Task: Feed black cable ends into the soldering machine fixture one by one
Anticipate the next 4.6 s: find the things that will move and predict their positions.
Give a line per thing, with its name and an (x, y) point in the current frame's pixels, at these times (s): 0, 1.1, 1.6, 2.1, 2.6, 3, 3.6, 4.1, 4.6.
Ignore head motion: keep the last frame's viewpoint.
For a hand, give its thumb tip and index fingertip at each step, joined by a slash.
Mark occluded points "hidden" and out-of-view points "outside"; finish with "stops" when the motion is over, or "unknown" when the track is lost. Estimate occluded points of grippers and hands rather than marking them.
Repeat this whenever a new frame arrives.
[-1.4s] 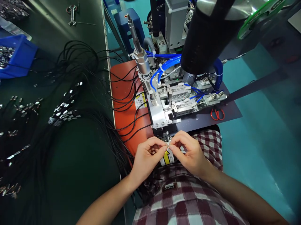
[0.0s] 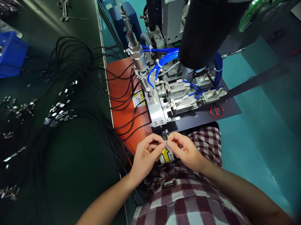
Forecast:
black cable: (164, 144) (162, 141) (164, 132) stops
left hand: (165, 143)/(163, 145) (163, 139)/(161, 142) (156, 139)/(164, 133) stops
right hand: (167, 141)/(170, 147) (170, 139)/(172, 144) (169, 129)/(172, 133) (169, 129)/(171, 133) (171, 129)/(171, 132) (170, 130)/(170, 132) (171, 129)/(170, 132) (170, 128)/(169, 130) (168, 128)/(169, 131)

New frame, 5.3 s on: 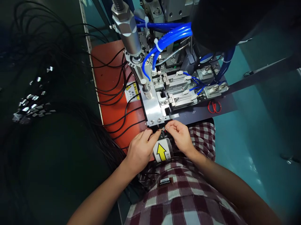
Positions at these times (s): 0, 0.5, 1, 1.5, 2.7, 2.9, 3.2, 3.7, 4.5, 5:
black cable: (161, 130) (160, 131) (161, 131) (161, 130) (148, 133) (143, 137) (149, 132) (147, 131) (142, 137) (136, 115)
left hand: (153, 138)/(160, 130) (152, 137)/(159, 132) (154, 137)/(159, 130) (153, 142)/(160, 131) (145, 147)/(152, 134) (141, 151)/(147, 137) (157, 141)/(163, 129) (158, 141)/(162, 129) (140, 152)/(141, 137) (124, 125)/(133, 120)
right hand: (165, 126)/(166, 129) (166, 132)/(166, 134) (168, 129)/(168, 132) (165, 125)/(166, 130) (165, 124)/(167, 130) (165, 125)/(167, 130) (166, 125)/(168, 130) (165, 125)/(168, 130) (181, 123)/(177, 127) (189, 125)/(185, 128)

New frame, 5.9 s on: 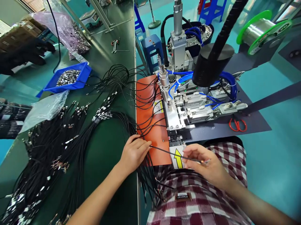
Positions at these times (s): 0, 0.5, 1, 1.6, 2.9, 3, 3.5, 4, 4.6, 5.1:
black cable: (181, 156) (179, 179) (170, 197) stops
black cable: hidden (149, 152) (167, 147) (179, 144) (181, 149) (180, 151) (178, 155) (174, 146) (172, 145) (171, 145)
left hand: (149, 146)/(153, 143) (147, 153)/(152, 150) (147, 144)/(149, 145) (178, 148)/(181, 151) (181, 150)/(179, 146) (181, 151)/(178, 147) (182, 156)/(179, 157) (175, 145)/(173, 147) (172, 144)/(173, 145) (171, 143)/(172, 143)
right hand: (186, 161)/(183, 152) (183, 180)/(180, 181) (177, 165)/(175, 162) (187, 144)/(186, 140) (183, 145)/(185, 149) (183, 147)/(184, 150) (180, 152)/(181, 154) (180, 146)/(180, 148) (178, 144)/(177, 147) (177, 143)/(176, 146)

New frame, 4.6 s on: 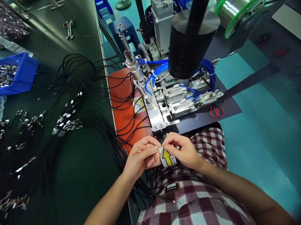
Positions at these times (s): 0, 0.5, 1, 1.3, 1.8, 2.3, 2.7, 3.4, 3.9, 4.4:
black cable: (159, 148) (157, 147) (153, 146) (152, 144) (152, 145) (157, 146) (158, 145) (154, 147) (156, 146) (157, 144)
left hand: (158, 146)/(160, 147) (156, 146)/(157, 145) (152, 144)/(154, 144) (150, 144)/(152, 144) (150, 142)/(152, 143) (156, 145)/(157, 143) (158, 145)/(159, 145) (154, 148)/(156, 143) (156, 144)/(157, 143) (157, 144)/(159, 143)
right hand: (164, 145)/(164, 148) (162, 145)/(163, 148) (158, 144)/(158, 145) (157, 143)/(156, 144) (157, 145)/(157, 142) (164, 147)/(162, 147) (168, 141)/(168, 144) (158, 146)/(159, 151) (160, 146)/(160, 150) (164, 144)/(164, 148)

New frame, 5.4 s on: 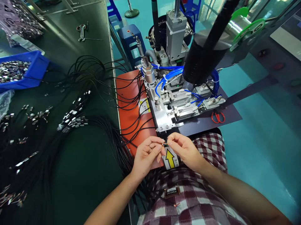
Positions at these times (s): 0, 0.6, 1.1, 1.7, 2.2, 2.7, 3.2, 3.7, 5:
black cable: (162, 144) (164, 145) (162, 145) (158, 143) (162, 145) (159, 142) (159, 141) (157, 144) (165, 155)
left hand: (162, 145)/(164, 143) (164, 145)/(164, 144) (160, 146)/(161, 143) (157, 144)/(157, 140) (161, 145)/(162, 143) (158, 143)/(157, 141) (159, 143)/(158, 141) (156, 143)/(155, 142) (168, 156)/(164, 156)
right hand: (168, 141)/(169, 146) (170, 143)/(171, 149) (167, 147)/(167, 150) (164, 144)/(163, 149) (167, 141)/(169, 145) (165, 143)/(165, 146) (166, 142)/(165, 142) (161, 144)/(161, 148) (166, 150)/(164, 154)

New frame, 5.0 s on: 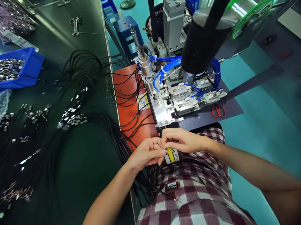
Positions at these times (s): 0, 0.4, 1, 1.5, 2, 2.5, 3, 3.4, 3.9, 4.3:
black cable: (165, 150) (165, 146) (165, 141) (166, 142) (166, 142) (169, 140) (169, 133) stops
left hand: (168, 151)/(164, 151) (168, 146)/(164, 148) (165, 142)/(163, 144) (166, 141)/(164, 143) (167, 141)/(165, 144) (169, 141)/(169, 142) (165, 137)/(170, 135) (163, 136)/(169, 133) stops
right hand: (166, 146)/(164, 149) (168, 142)/(166, 142) (169, 140)/(168, 139) (170, 140)/(170, 145) (169, 141)/(169, 146) (174, 141)/(175, 146) (175, 130)/(177, 134) (172, 130)/(174, 133) stops

